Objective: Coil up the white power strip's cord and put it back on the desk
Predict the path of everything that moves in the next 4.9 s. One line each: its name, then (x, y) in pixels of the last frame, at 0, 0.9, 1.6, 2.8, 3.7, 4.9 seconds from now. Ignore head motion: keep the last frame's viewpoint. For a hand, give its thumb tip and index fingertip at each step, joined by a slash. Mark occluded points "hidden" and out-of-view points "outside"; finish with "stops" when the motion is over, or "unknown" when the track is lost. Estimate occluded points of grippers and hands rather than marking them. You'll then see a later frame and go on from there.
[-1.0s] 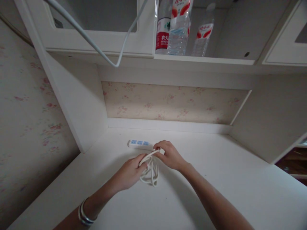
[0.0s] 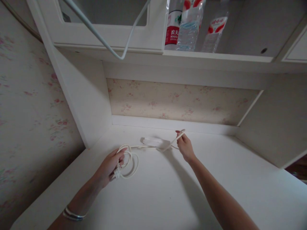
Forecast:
white power strip with cord: (153, 142) (164, 148) (166, 146) (161, 152) (162, 148) (156, 146)
left hand: (126, 151)/(126, 157) (127, 161)/(129, 155) (154, 152)/(155, 156) (149, 134)/(158, 132) (128, 154)/(128, 153) (144, 156)/(145, 145)

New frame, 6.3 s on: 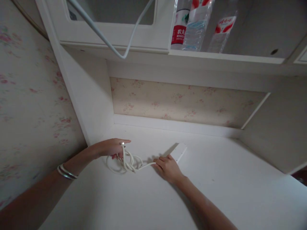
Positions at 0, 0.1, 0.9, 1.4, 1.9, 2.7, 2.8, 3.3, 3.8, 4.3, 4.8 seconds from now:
white power strip with cord: (177, 154) (178, 155) (199, 153) (206, 157) (192, 159) (182, 156) (179, 153) (176, 150) (167, 156) (168, 156) (168, 145)
right hand: (155, 165)/(155, 165) (156, 164)/(156, 164) (174, 157)/(176, 159) (180, 155)/(180, 158) (167, 165)/(166, 162) (169, 154)/(171, 152) (169, 154)/(172, 149) (172, 151)/(174, 143) (172, 148)/(168, 145) (171, 147)/(167, 147) (162, 133)/(164, 135)

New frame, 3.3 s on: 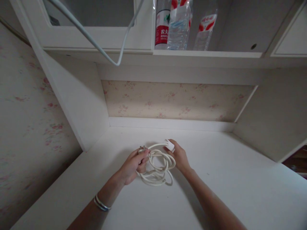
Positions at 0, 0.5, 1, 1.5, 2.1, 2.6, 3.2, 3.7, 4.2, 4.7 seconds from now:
white power strip with cord: (168, 148) (159, 154) (162, 154) (162, 144) (137, 138) (127, 144) (99, 141) (101, 146) (103, 142) hidden
left hand: (148, 150)/(148, 157) (149, 147)/(147, 156) (143, 150)/(143, 156) (124, 146)/(123, 144) (143, 155)/(149, 149) unknown
right hand: (166, 149)/(167, 141) (164, 146)/(161, 143) (164, 145)/(161, 145) (156, 132)/(158, 134) (144, 128)/(143, 131) (130, 137)/(131, 135) (155, 139)/(154, 138) (148, 149)/(148, 151) (152, 169)/(152, 174) (150, 169)/(151, 174)

